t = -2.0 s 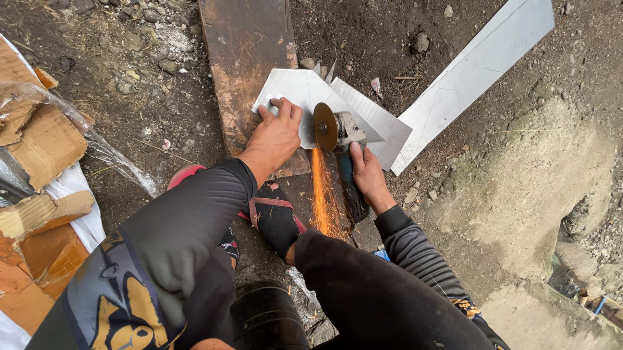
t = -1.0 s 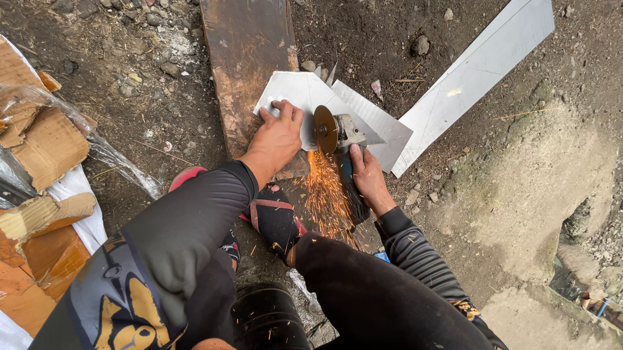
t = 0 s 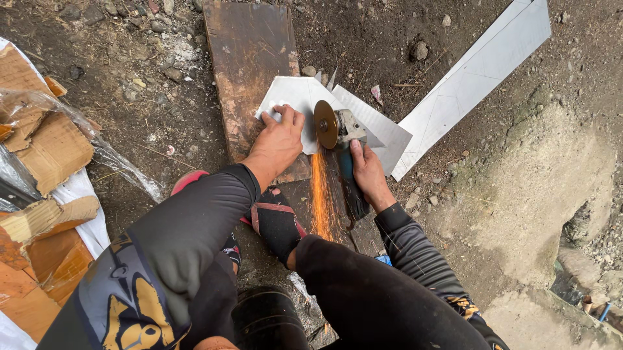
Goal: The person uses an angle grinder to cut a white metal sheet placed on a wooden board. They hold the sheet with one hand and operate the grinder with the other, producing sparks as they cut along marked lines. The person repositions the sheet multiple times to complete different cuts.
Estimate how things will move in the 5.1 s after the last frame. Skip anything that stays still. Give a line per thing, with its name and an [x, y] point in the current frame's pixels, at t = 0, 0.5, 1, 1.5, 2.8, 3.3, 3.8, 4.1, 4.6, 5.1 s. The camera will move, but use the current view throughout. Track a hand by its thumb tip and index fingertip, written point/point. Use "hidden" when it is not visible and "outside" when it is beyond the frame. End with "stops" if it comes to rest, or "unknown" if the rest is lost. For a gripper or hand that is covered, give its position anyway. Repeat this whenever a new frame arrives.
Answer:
angle grinder: [347, 157] [347, 160] [348, 165] [347, 157] [347, 153] [347, 154] [345, 150] [346, 146] stops
right hand: [355, 142]/[354, 149] [361, 143]/[353, 154] [358, 148]/[355, 161] [359, 139]/[355, 156] [356, 135]/[353, 143] [358, 140]/[355, 151] [357, 136]/[354, 147] [359, 134]/[352, 141] [357, 129]/[352, 139] [356, 126]/[353, 141]

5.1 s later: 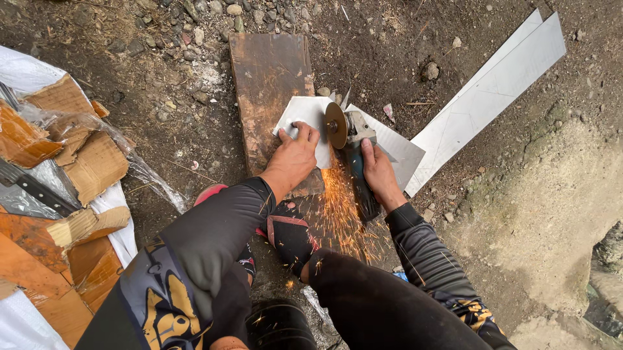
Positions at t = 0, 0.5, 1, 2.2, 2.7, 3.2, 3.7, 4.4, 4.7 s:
angle grinder: [356, 157] [355, 154] [354, 154] [353, 147] [352, 147] [352, 146] [351, 143] [350, 144] [350, 152]
right hand: [366, 142]/[365, 156] [365, 139]/[362, 149] [363, 136]/[363, 152] [362, 131]/[359, 138] [362, 129]/[359, 137] [362, 128]/[358, 134] [362, 126]/[356, 135] [357, 126]/[353, 136] [363, 133]/[352, 149]

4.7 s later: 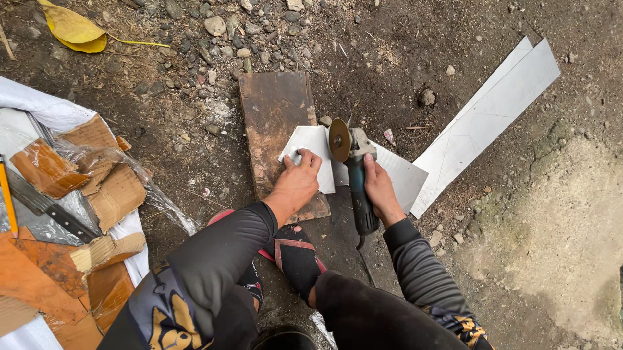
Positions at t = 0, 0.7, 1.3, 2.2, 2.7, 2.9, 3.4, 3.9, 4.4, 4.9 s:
angle grinder: [357, 174] [384, 218] [428, 232] [482, 235] [389, 221] [367, 213] [354, 213] stops
five-sided metal sheet: [310, 147] [285, 134] [288, 104] [282, 112] stops
triangular metal sheet: hidden [338, 166] [338, 166] [377, 175] [249, 194] [278, 181] [256, 183] stops
left hand: [306, 183]/[303, 170] [279, 162]/[264, 142] [319, 147]/[319, 120] [402, 167]/[406, 170] [265, 186]/[272, 178] [290, 169]/[293, 167] [274, 164]/[282, 165] stops
right hand: [368, 156]/[360, 170] [403, 207]/[383, 219] [456, 228]/[423, 228] [522, 250]/[481, 225] [416, 217]/[388, 213] [386, 210]/[371, 211] [368, 202]/[362, 210] [365, 198]/[360, 209] stops

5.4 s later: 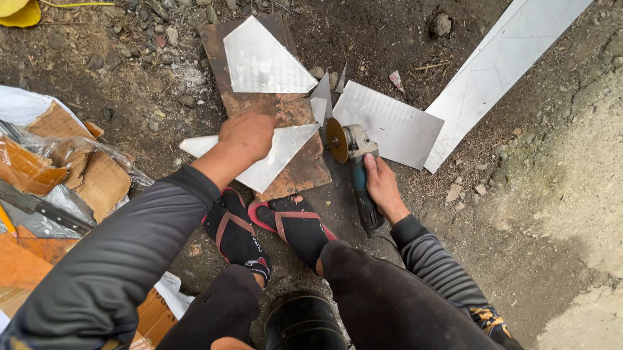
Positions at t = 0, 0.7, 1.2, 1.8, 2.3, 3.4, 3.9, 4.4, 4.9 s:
angle grinder: [358, 172] [399, 175] [389, 180] [380, 183] [373, 182] [373, 179] stops
triangular metal sheet: [259, 154] [295, 130] [304, 128] stops
left hand: [260, 134]/[267, 132] [288, 151]/[290, 143] [288, 158]/[279, 125] [288, 170]/[284, 142] [299, 160]/[302, 130] [304, 163]/[297, 149] stops
right hand: [368, 157]/[368, 169] [420, 165]/[399, 171] [408, 171]/[392, 180] [395, 172]/[389, 180] [386, 171]/[383, 177] [384, 167]/[383, 169] [384, 166]/[385, 170] [382, 160]/[386, 169] [382, 161]/[387, 172]

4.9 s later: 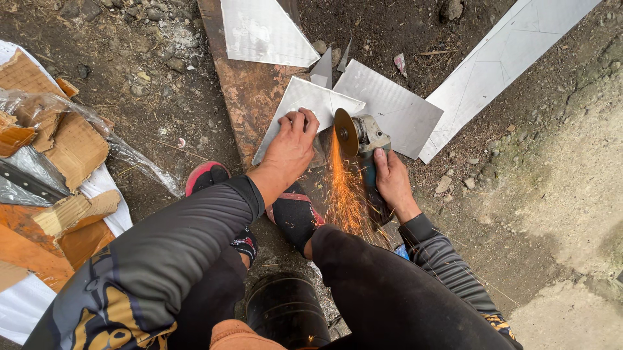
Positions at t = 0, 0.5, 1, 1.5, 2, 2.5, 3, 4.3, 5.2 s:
angle grinder: [368, 163] [367, 159] [367, 159] [368, 159] [368, 159] [368, 154] [368, 154] [366, 146] [365, 140]
right hand: [379, 150]/[381, 162] [379, 147]/[381, 159] [379, 146]/[379, 158] [380, 144]/[380, 157] [379, 143]/[379, 155] [378, 140]/[378, 154] [378, 139]/[377, 147] [377, 131]/[377, 143] [377, 125]/[376, 139]

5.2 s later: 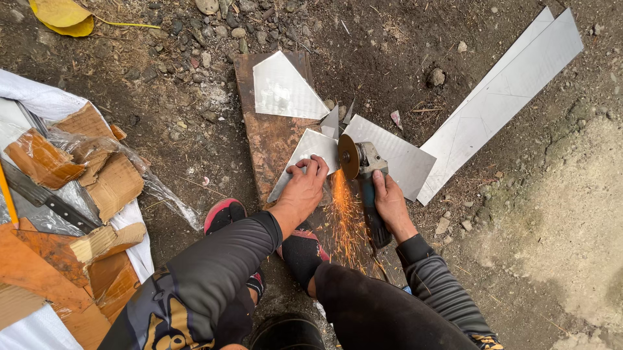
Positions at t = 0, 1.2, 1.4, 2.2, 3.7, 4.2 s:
angle grinder: [368, 187] [366, 185] [365, 183] [362, 181] [381, 203] [366, 211]
triangular metal sheet: [311, 157] [309, 157] [309, 158] [306, 157] outside hidden
left hand: [311, 186]/[308, 173] [307, 187]/[307, 172] [308, 186]/[307, 172] [307, 186]/[305, 170] outside [61, 166]/[71, 169]
right hand: [377, 173]/[378, 186] [374, 171]/[376, 184] [374, 168]/[376, 182] [370, 167]/[371, 177] [382, 187]/[367, 195] [388, 200]/[370, 207]

